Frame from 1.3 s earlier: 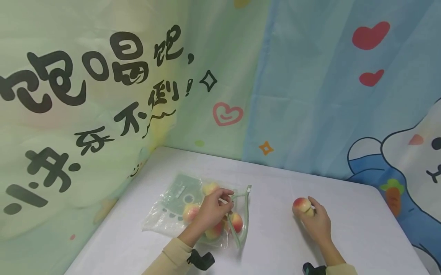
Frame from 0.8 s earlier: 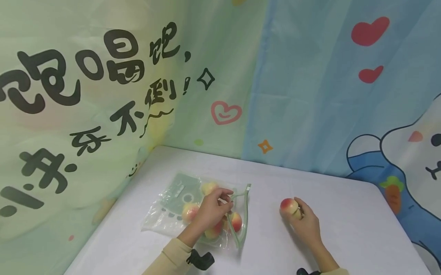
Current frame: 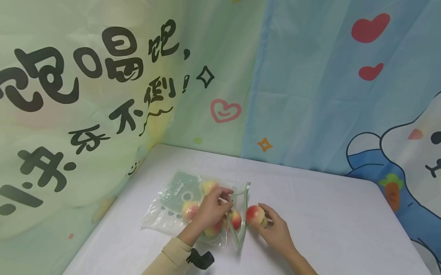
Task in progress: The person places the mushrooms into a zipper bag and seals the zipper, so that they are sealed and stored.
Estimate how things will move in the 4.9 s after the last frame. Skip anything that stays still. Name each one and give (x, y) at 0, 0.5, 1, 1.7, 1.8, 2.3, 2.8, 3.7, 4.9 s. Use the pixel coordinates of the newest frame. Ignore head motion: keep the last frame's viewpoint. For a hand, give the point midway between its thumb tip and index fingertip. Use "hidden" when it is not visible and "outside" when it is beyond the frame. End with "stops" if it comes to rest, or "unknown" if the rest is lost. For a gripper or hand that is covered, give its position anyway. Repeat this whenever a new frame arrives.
red and yellow peach: (256, 215) (240, 216) hidden hidden hidden hidden hidden hidden hidden
left hand: (238, 196) (240, 197) (241, 198) (244, 203) (246, 206) (248, 209) (244, 176) (251, 181) (247, 171)
right hand: (259, 211) (242, 212) (232, 212) (259, 193) (259, 192) (253, 188) (252, 186) (251, 184) (247, 235)

